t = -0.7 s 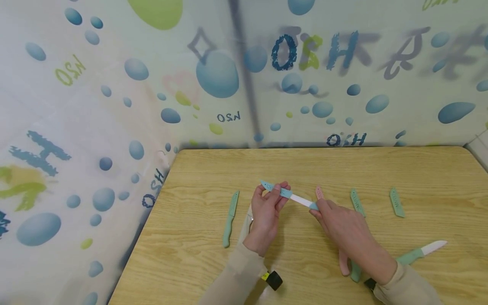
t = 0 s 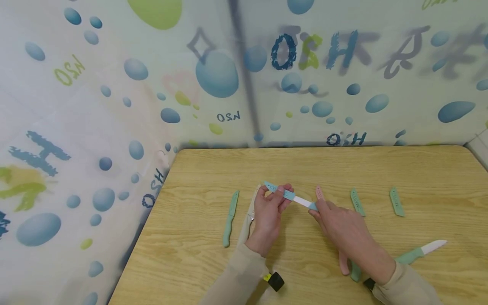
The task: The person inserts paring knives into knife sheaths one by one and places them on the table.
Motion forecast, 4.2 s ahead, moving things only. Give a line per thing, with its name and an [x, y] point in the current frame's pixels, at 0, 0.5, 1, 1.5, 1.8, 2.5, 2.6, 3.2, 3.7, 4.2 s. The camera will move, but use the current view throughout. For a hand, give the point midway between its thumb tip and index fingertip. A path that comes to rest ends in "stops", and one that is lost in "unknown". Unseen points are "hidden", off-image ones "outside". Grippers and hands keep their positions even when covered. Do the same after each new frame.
blue-handled paring knife: [313, 206] [310, 206] [306, 206] [279, 217] [272, 229] [267, 232] stops
blue knife sheath: [280, 191] [291, 196] [287, 190] [271, 188] [274, 201] [274, 209] stops
pink-handled paring knife: [343, 261] [343, 261] [343, 261] [343, 261] [343, 261] [343, 261] [343, 261] [343, 261] [343, 261] [348, 239]
pink knife sheath: [319, 193] [319, 193] [319, 193] [319, 193] [319, 193] [319, 193] [319, 193] [327, 204] [314, 185] [296, 180]
left hand: [277, 186] [288, 191] [281, 183] [265, 177] [271, 189] [274, 191] [280, 190] [318, 199] [306, 189] [292, 179]
right hand: [308, 210] [308, 213] [304, 208] [317, 209] [323, 208] [340, 202] [345, 200] [367, 196] [354, 210] [338, 245]

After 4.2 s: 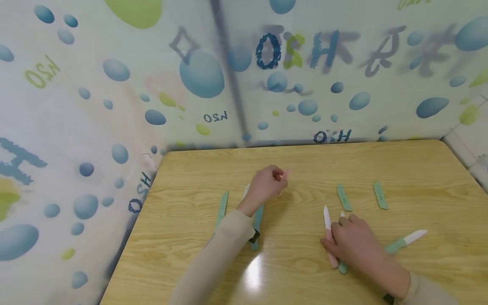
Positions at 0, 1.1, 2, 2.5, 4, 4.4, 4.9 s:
pink-handled paring knife: [329, 236] [301, 220] [305, 213] [303, 212] [296, 211] [295, 212] [292, 210]
pink knife sheath: [284, 179] [262, 184] [261, 186] [260, 187] [265, 189] stops
left hand: [281, 178] [259, 180] [259, 180] [259, 181] [262, 183] stops
right hand: [327, 241] [308, 220] [309, 208] [308, 209] [301, 212] stops

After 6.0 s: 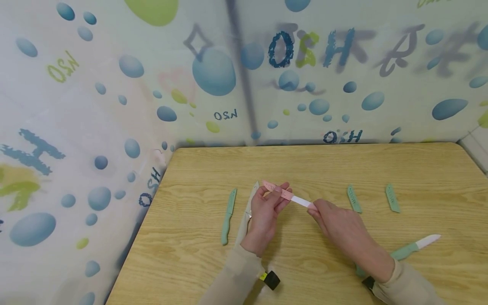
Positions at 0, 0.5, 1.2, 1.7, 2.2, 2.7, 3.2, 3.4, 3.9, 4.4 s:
pink-handled paring knife: [313, 207] [310, 205] [308, 203] [308, 204] [307, 203] [306, 203] [306, 203] [305, 204] [305, 204] [301, 209]
pink knife sheath: [278, 190] [278, 190] [280, 191] [281, 191] [282, 191] [282, 192] [285, 193] [285, 193] [287, 195] [286, 185]
left hand: [273, 186] [273, 186] [276, 187] [276, 187] [278, 187] [278, 187] [281, 189] [282, 190] [285, 191] [285, 183]

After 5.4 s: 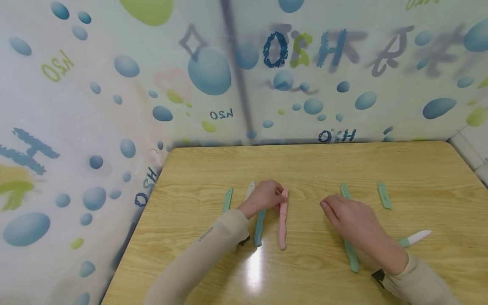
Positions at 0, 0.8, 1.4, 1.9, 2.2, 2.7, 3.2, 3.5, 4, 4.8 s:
green knife sheath: [346, 192] [347, 194] [348, 194] [345, 190] [336, 188] [312, 189] [313, 196] [317, 200] [304, 189] [279, 169]
left hand: [282, 197] [279, 195] [278, 186] [263, 188] [255, 189] [255, 189] [305, 189] [313, 191] [305, 188] [277, 161]
right hand: [319, 207] [328, 197] [345, 192] [344, 197] [335, 195] [311, 197] [331, 192] [340, 196] [342, 199] [345, 223]

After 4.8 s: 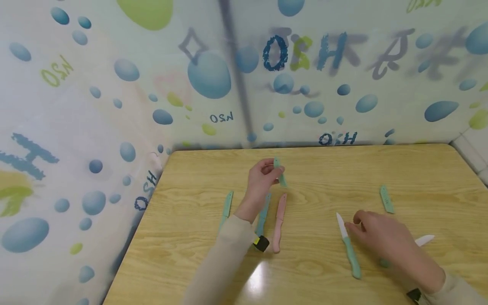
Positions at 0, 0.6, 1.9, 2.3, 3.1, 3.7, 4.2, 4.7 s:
green-handled paring knife: [348, 245] [348, 244] [337, 212] [330, 207] [316, 206] [310, 210] stops
green knife sheath: [280, 173] [257, 174] [258, 186] [262, 189] [267, 192] [268, 194] stops
left hand: [278, 164] [253, 167] [253, 178] [257, 182] [262, 186] stops
right hand: [346, 227] [345, 245] [331, 214] [323, 207] [311, 212] [305, 215] stops

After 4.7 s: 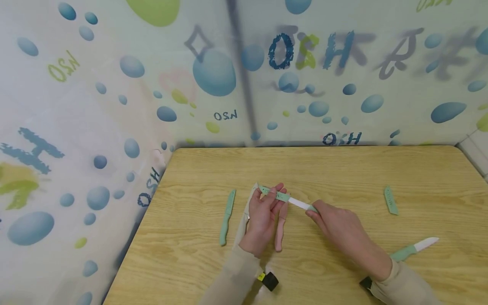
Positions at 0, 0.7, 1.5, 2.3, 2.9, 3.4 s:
green-handled paring knife: [312, 208] [310, 208] [310, 209] [308, 208] [307, 213] [310, 220]
green knife sheath: [274, 194] [280, 196] [286, 199] [290, 199] [289, 194] [298, 201]
left hand: [269, 186] [274, 189] [282, 193] [286, 192] [286, 188] [261, 183]
right hand: [307, 215] [305, 213] [306, 215] [304, 214] [306, 219] [310, 229]

